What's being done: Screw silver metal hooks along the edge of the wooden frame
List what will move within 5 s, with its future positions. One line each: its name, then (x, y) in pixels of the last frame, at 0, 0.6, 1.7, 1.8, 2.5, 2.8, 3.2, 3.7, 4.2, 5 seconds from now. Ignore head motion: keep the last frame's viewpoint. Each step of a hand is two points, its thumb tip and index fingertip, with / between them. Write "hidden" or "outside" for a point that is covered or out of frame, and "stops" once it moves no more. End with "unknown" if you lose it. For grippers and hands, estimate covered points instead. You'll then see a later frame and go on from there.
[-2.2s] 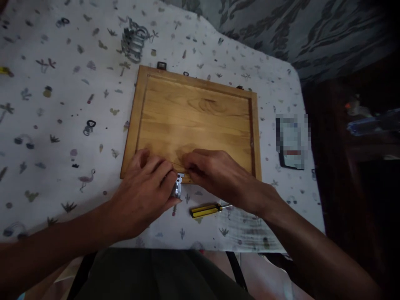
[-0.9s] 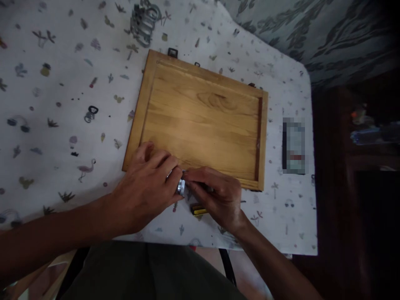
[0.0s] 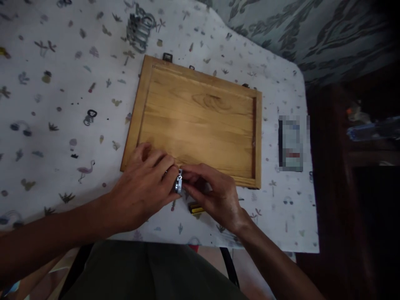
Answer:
yellow and black screwdriver: (200, 209) (209, 207) hidden (331, 216) hidden hidden hidden hidden hidden hidden
left hand: (180, 184)/(175, 175) (177, 187)/(178, 173) (185, 193)/(178, 172) (186, 194)/(178, 171) (182, 188)/(179, 172) (182, 189)/(183, 169) (182, 189)/(176, 171) (176, 184)/(175, 170) stops
right hand: (182, 183)/(176, 171) (203, 205)/(195, 202) (258, 186)/(263, 173) (252, 186)/(259, 172) (223, 193)/(242, 183) (240, 191)/(241, 155) unknown

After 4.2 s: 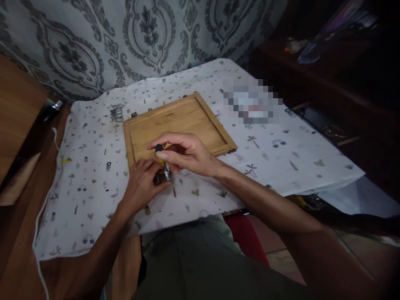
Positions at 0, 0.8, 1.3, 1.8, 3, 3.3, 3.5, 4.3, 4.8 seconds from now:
right hand: (155, 157)/(151, 152) (145, 146)/(153, 143) (148, 146)/(148, 146) (150, 147)/(144, 144) (148, 149)/(150, 144) (147, 151)/(156, 139) (149, 149)/(147, 144) (146, 156)/(155, 143) (146, 155)/(158, 143)

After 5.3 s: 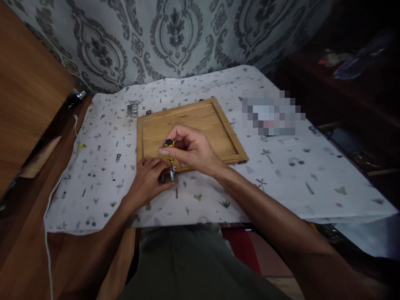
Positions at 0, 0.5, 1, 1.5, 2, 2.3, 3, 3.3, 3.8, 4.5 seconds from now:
left hand: (175, 181)/(170, 171) (177, 182)/(171, 170) (164, 187)/(160, 169) (166, 184)/(162, 171) (166, 183)/(162, 170) (167, 185)/(160, 168) (168, 185)/(164, 168) (168, 185)/(164, 171) (169, 184)/(162, 172) (178, 181)/(172, 168)
right hand: (156, 154)/(170, 148) (154, 159)/(164, 153) stops

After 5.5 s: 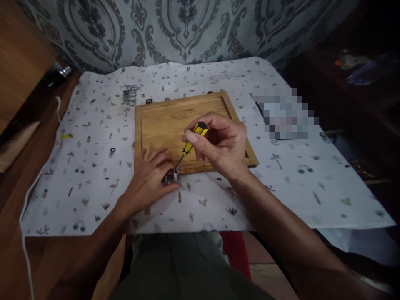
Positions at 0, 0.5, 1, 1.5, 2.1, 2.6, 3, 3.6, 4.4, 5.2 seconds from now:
yellow and black screwdriver: (191, 142) (193, 148) (188, 150) (187, 156) (184, 157) (183, 159) (188, 146) (167, 154) (164, 158) (183, 149)
left hand: (182, 185)/(173, 174) (183, 186)/(174, 172) (185, 186)/(174, 173) (184, 184)/(177, 169) (183, 185)/(177, 170) (183, 183)/(176, 171) (174, 184)/(166, 163) (171, 187)/(162, 172) (170, 185)/(165, 168) (162, 189)/(155, 170)
right hand: (181, 133)/(188, 136) (183, 142)/(190, 147) (179, 143)/(187, 146) (169, 154)/(189, 156) (172, 161)/(187, 156) (167, 167)/(186, 162) (181, 134)/(198, 141) (158, 151)/(168, 152) (150, 159)/(164, 157) (175, 143)/(189, 147)

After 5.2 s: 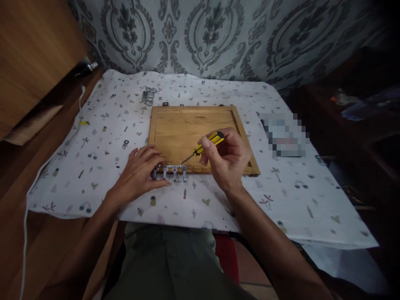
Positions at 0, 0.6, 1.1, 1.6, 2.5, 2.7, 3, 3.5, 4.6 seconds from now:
yellow and black screwdriver: (205, 145) (209, 145) (201, 148) (179, 152) (172, 155) (171, 155) (171, 157) (169, 156) (189, 151)
right hand: (201, 137)/(209, 144) (206, 136)/(213, 143) (196, 141)/(204, 147) (170, 150)/(178, 151) (163, 158)/(169, 159) (161, 159)/(171, 160) (157, 159)/(177, 162) (154, 154)/(177, 160) (178, 144)/(199, 155)

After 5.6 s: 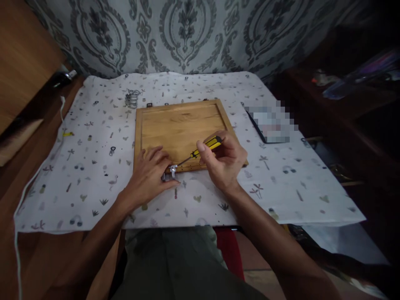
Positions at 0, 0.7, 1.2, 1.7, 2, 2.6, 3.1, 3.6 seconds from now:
yellow and black screwdriver: (202, 149) (192, 151) (189, 152) (197, 153) (195, 155) (190, 159) (181, 164) (174, 161)
right hand: (194, 141)/(208, 151) (182, 146)/(196, 156) (178, 150)/(194, 157) (190, 149)/(201, 157) (185, 151)/(197, 158) (185, 162)/(185, 155) (175, 172)/(176, 162) (180, 171)/(171, 153)

